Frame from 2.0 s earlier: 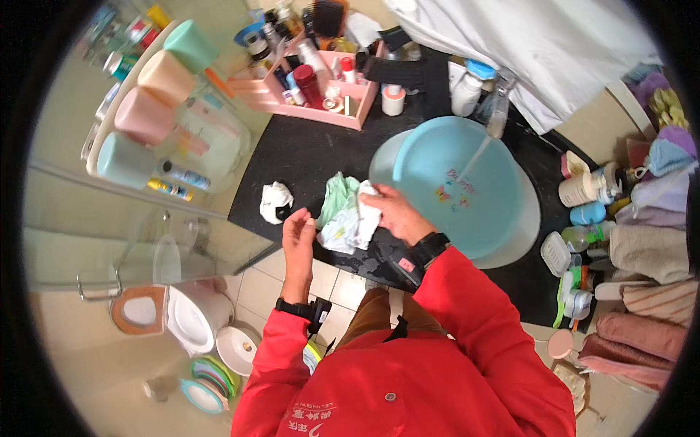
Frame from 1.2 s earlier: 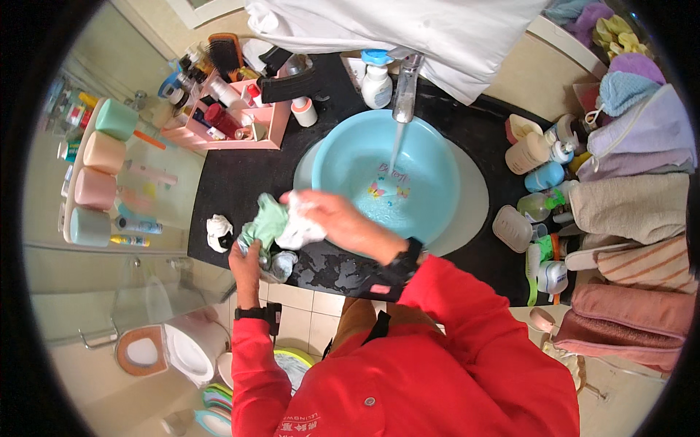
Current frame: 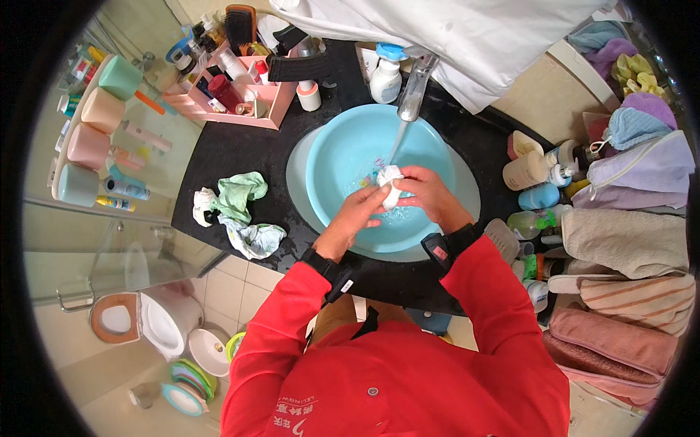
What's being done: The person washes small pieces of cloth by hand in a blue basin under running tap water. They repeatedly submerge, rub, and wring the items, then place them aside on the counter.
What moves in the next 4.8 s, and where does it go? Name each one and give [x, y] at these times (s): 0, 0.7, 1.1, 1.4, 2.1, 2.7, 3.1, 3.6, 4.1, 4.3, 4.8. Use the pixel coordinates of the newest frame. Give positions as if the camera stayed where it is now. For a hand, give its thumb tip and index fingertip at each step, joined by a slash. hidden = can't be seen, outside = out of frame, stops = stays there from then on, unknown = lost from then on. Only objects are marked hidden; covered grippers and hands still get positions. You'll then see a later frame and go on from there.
white patterned cloth: [389, 185] [394, 169] [405, 158] [386, 184] [379, 192] [382, 194] [385, 194] [385, 161] [381, 200] [374, 201] [387, 191]
left hand: [386, 190]/[388, 194] [378, 136]/[376, 142] [377, 134]/[372, 136] [347, 167]/[342, 171] [372, 190]/[368, 196] [371, 221]/[368, 217] [362, 202]/[358, 199] [323, 157]/[331, 151] [376, 220]/[376, 215] [345, 184]/[345, 190] [361, 180]/[366, 186]
right hand: [397, 182]/[390, 178] [425, 158]/[416, 159] [439, 144]/[430, 138] [390, 221]/[379, 205] [400, 190]/[391, 177] [402, 173]/[399, 161] [400, 185]/[402, 175] [436, 165]/[435, 158] [407, 193]/[409, 173] [383, 188]/[393, 179] [402, 167]/[407, 161]

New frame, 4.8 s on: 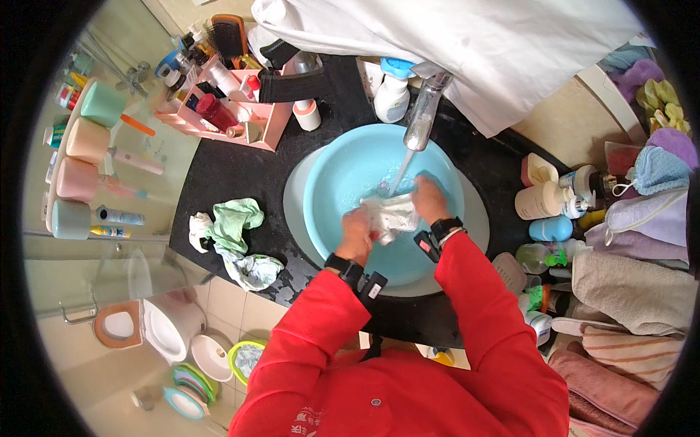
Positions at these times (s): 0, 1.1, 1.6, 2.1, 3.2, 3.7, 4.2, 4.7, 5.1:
white patterned cloth: [392, 215] [372, 232] [380, 229] [380, 222] [389, 220] [408, 206] [379, 222] [380, 220] [393, 222]
left hand: [364, 204]/[369, 209] [364, 204]/[376, 213] [354, 217]/[365, 225] [350, 207]/[356, 215] [379, 232]/[378, 218] [382, 205]/[384, 206] [361, 211]/[380, 215] [360, 214]/[370, 219] [368, 208]/[378, 210]
right hand: [408, 190]/[414, 182] [360, 208]/[366, 214] [362, 212]/[366, 211] [396, 224]/[400, 213] [420, 210]/[426, 193] [412, 187]/[418, 188] [376, 207]/[371, 217] [381, 216]/[389, 214] [401, 197]/[412, 189]

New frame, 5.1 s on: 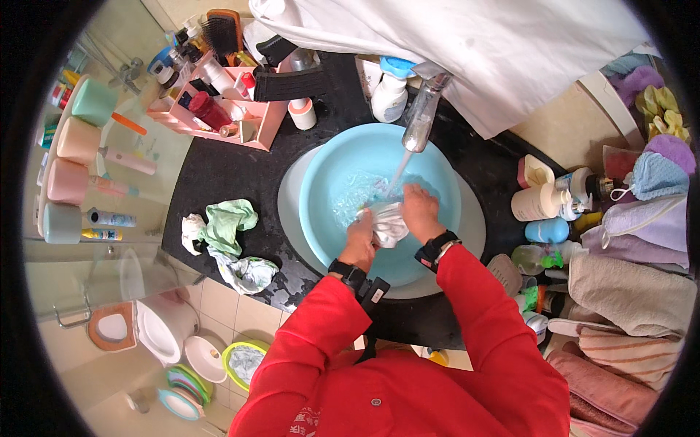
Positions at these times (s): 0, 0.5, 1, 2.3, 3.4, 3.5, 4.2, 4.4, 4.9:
white patterned cloth: [388, 223] [381, 232] [374, 236] [382, 220] [370, 215] [367, 218] [362, 226] [368, 234] [366, 233]
left hand: [363, 208]/[373, 211] [367, 204]/[379, 212] [362, 212]/[375, 215] [352, 210]/[359, 215] [346, 203]/[348, 211] [345, 205]/[352, 212] [341, 210]/[361, 213] [360, 206]/[368, 209] [348, 209]/[362, 212]
right hand: [397, 198]/[407, 189] [381, 213]/[386, 213] [363, 218]/[367, 218] [418, 103]/[418, 79] [384, 211]/[391, 206] [375, 214]/[381, 209] [359, 215]/[363, 211] [364, 211]/[372, 209] [361, 220]/[365, 219]

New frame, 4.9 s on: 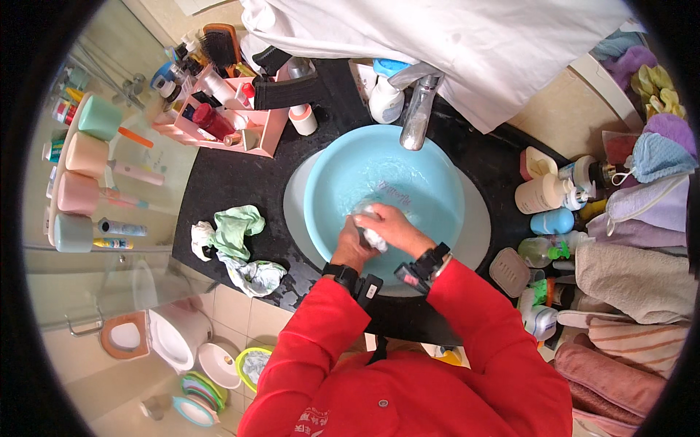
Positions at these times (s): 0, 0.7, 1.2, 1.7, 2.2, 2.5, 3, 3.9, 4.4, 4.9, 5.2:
white patterned cloth: [372, 234] [371, 230] [373, 222] [388, 227] [386, 227] [388, 234] [395, 230] hidden hidden [393, 237] [402, 235]
left hand: [353, 211]/[368, 214] [361, 206]/[370, 212] [355, 208]/[361, 219] [373, 198]/[393, 202] [363, 197]/[391, 199] [374, 201]/[389, 203] [363, 200]/[394, 193] [377, 199]/[395, 198] [382, 203]/[395, 199] [374, 205]/[399, 206] [389, 214]/[393, 216]
right hand: [366, 221]/[370, 219] [370, 214]/[375, 216] [377, 225]/[382, 220] [377, 204]/[378, 196] [377, 214]/[378, 208] [373, 243]/[378, 228] [381, 235]/[383, 223] [376, 225]/[380, 223] [376, 228]/[380, 228] [390, 221]/[386, 220] [409, 210]/[400, 205]

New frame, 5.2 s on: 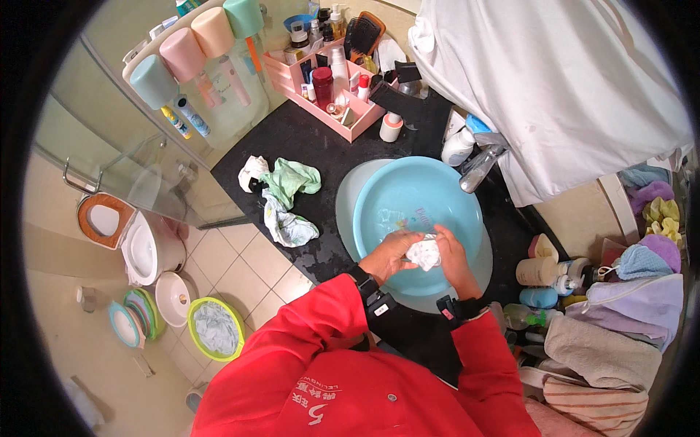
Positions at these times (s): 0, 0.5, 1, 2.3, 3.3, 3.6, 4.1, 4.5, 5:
white patterned cloth: [423, 253] [414, 254] [429, 228] [291, 181] [373, 205] [375, 204] [377, 211] [416, 222] [474, 178]
pale blue patterned cloth: [288, 225] [288, 225] [288, 225] [317, 229] [425, 247] [416, 236] [410, 239] [416, 246] [416, 246]
left hand: [421, 233]/[422, 237] [406, 228]/[402, 220] [398, 211]/[404, 225] [273, 165]/[289, 158] [356, 186]/[371, 183] [359, 185]/[373, 182] [359, 191]/[377, 189] [402, 204]/[415, 199] [448, 155]/[457, 155]
right hand: [440, 236]/[433, 230] [424, 250]/[413, 248] [426, 231]/[428, 219] [340, 223]/[342, 216] [445, 239]/[439, 231] [438, 245]/[434, 233] [422, 239]/[423, 233] [439, 214]/[423, 212] [480, 195]/[475, 184]

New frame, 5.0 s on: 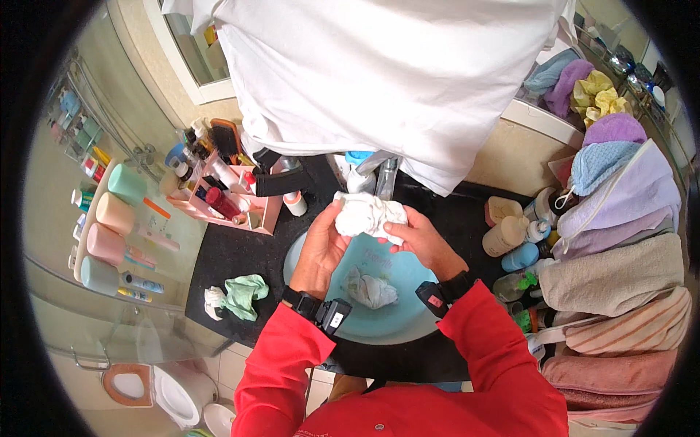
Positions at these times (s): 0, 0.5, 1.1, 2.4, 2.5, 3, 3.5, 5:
white patterned cloth: [370, 216] [378, 170] stops
pale blue patterned cloth: [372, 290] [372, 290] [372, 290] [361, 284] [369, 273] [354, 274] [374, 281] [381, 293]
light green cloth: [244, 294] [244, 294] [244, 294] [244, 294] [244, 294] [244, 294] [244, 294] [369, 264]
left hand: [341, 207]/[352, 199] [350, 167]/[347, 157] [347, 168]/[349, 164] [352, 278]/[357, 281] [345, 273]/[348, 277] [358, 275]/[358, 276] [348, 270]/[354, 274] [329, 260]/[334, 265]
right hand: [389, 223]/[382, 214] [393, 177]/[395, 173] [400, 188]/[413, 169] [371, 278]/[374, 273] [380, 264]/[382, 261] [364, 263]/[367, 262] [338, 263]/[338, 256] [391, 243]/[395, 234]

